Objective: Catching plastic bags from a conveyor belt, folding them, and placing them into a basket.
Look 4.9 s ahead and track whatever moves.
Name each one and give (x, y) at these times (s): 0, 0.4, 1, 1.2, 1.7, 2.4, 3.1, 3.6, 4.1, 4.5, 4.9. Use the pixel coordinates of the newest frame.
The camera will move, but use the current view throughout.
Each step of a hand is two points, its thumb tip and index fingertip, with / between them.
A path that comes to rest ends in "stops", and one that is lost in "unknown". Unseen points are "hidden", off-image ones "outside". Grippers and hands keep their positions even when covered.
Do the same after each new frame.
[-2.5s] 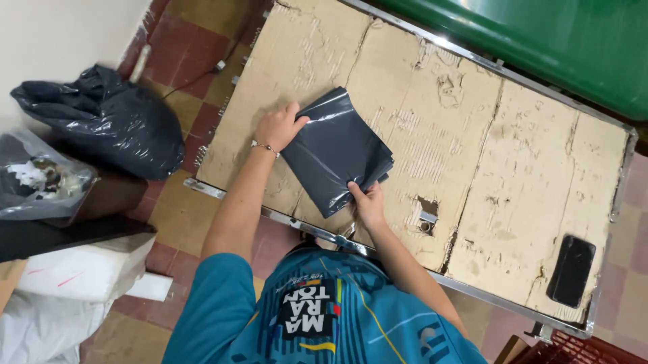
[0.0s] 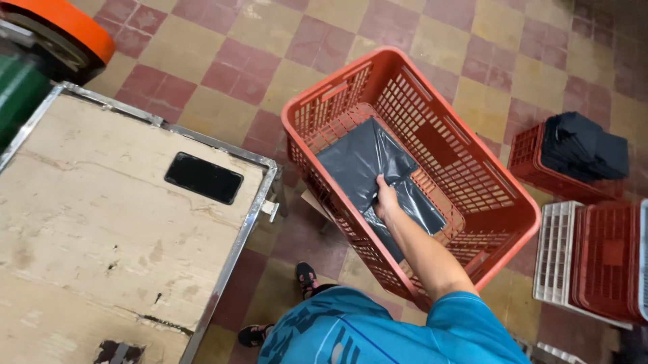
stack of black plastic bags: hidden hidden outside outside outside outside outside outside outside (34, 190) (34, 190)
right hand: (376, 169)/(378, 176) (402, 170)/(404, 180) (85, 277)/(77, 274) (92, 301)/(85, 277) (96, 318)/(93, 285) (99, 316)/(96, 287) (23, 268)/(29, 257) outside (16, 231)/(22, 235) outside outside

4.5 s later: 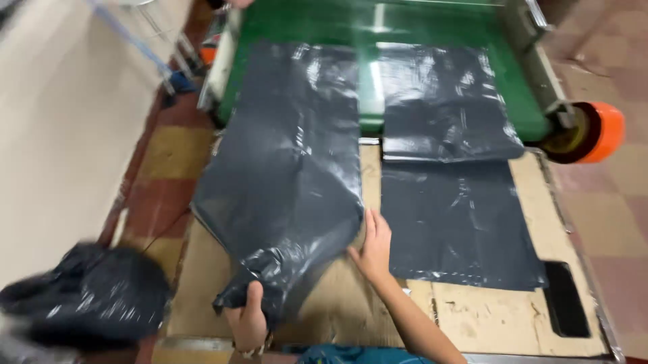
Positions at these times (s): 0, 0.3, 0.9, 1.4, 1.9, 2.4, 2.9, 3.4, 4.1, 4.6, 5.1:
stack of black plastic bags: (289, 172) (260, 330) (302, 218) (295, 211) (295, 202) (296, 209) (299, 247) (300, 263) (294, 286) (311, 272) (293, 265)
stack of black plastic bags: (451, 167) (451, 167) (451, 167) (451, 167) (451, 167) (451, 167) (451, 167) (451, 167) (451, 167) (451, 167) (436, 163)
left hand: (254, 282)/(247, 272) (215, 349)/(189, 332) (234, 286)/(223, 295) (289, 243)/(278, 227) (318, 235)/(310, 215) (274, 207)/(284, 204) (239, 225)/(237, 220) (311, 250)/(303, 225) (287, 336)/(279, 334) (266, 260)/(262, 258) (399, 280)/(398, 248)
right hand: (348, 243)/(367, 216) (366, 328)/(362, 327) (357, 223)/(360, 220) (357, 200)/(369, 195) (340, 174)/(361, 158) (334, 162)/(340, 152) (370, 265)/(364, 257) (298, 256)/(303, 227) (289, 340)/(284, 318) (341, 297)/(334, 296) (502, 245)/(535, 241)

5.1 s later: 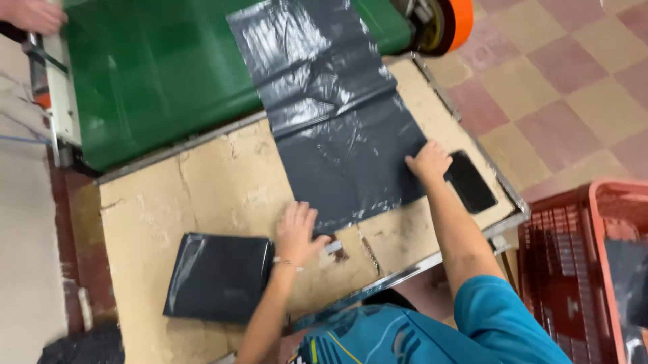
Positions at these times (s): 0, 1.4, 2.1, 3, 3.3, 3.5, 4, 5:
stack of black plastic bags: (329, 109) (356, 177) (355, 172) (349, 187) (356, 178) (369, 201) (359, 203) (405, 208)
left hand: (321, 238)/(307, 211) (342, 317)/(336, 315) (231, 119)/(259, 111) (346, 171)/(339, 164) (315, 157)/(333, 161) (282, 176)/(309, 181) (298, 196)/(280, 191) (364, 186)/(360, 194)
right hand: (405, 161)/(429, 144) (501, 214)/(479, 194) (414, 104)/(414, 99) (370, 109)/(379, 99) (382, 104)/(383, 97) (425, 153)/(425, 148) (450, 208)/(432, 191) (434, 228)/(424, 229)

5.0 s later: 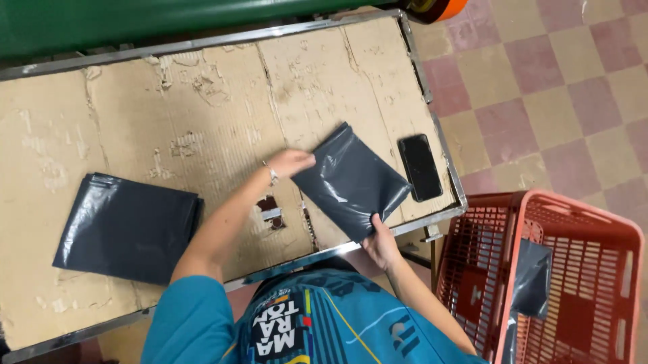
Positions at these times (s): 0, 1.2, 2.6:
stack of black plastic bags: (128, 229) (135, 227) (548, 269)
stack of black plastic bags: (351, 182) (135, 221) (552, 266)
left hand: (312, 157)/(306, 164) (79, 224)/(57, 225) (307, 253)/(304, 234)
right hand: (373, 213)/(363, 211) (183, 237)/(187, 232) (560, 300)/(551, 290)

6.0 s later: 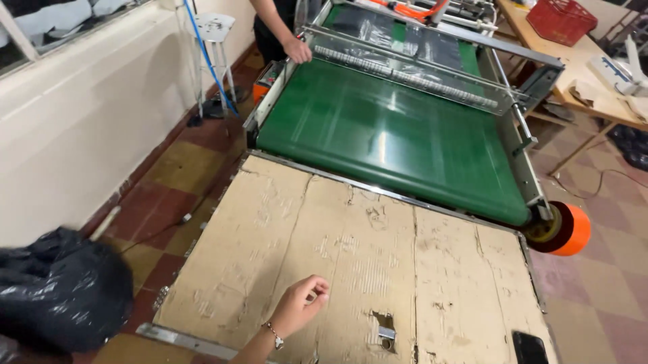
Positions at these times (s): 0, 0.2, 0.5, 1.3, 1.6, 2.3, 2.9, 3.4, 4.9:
stack of black plastic bags: (362, 32) (362, 32) (362, 32) (356, 106) (363, 126) (326, 221) (332, 221) (335, 222) (344, 229)
stack of black plastic bags: (433, 56) (433, 56) (433, 56) (451, 133) (455, 167) (457, 247) stops
left hand: (325, 297)/(326, 291) (326, 279)/(327, 276) (328, 229)/(328, 229) (312, 163)/(314, 170) (306, 194)/(299, 202) (288, 256)/(286, 242) (284, 253)/(279, 233) (279, 248)/(274, 242) (289, 345)/(284, 300)

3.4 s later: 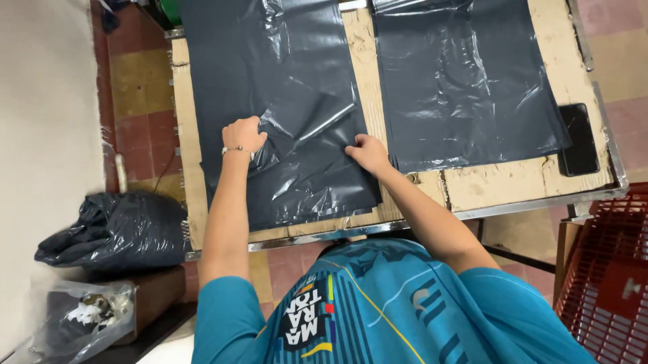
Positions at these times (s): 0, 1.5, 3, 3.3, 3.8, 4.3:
stack of black plastic bags: (278, 91) (280, 106) (269, 92) (277, 66) (267, 41) (268, 46)
left hand: (264, 134)/(256, 130) (314, 218)/(291, 183) (108, 49)/(137, 36) (220, 93)/(213, 100) (256, 87)/(231, 64) (307, 108)/(296, 92)
right hand: (346, 149)/(353, 150) (334, 138)/(358, 119) (393, 67)/(389, 55) (341, 41)/(348, 38) (324, 33)/(350, 31) (323, 22)/(331, 15)

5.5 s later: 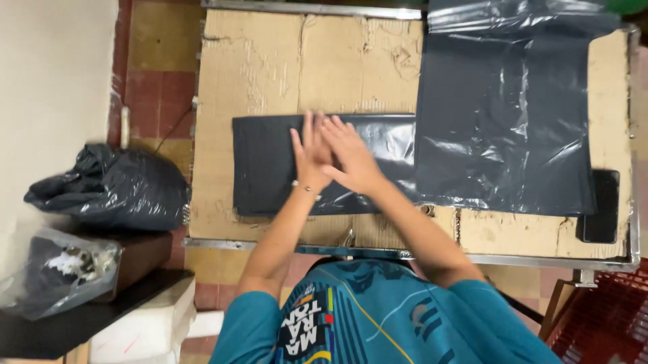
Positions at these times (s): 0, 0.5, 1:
stack of black plastic bags: (324, 165) (322, 165) (327, 191)
left hand: (331, 146)/(330, 120) (277, 216)/(276, 197) (282, 163)/(297, 184)
right hand: (319, 171)/(321, 128) (315, 192)/(320, 156) (347, 231)/(350, 240)

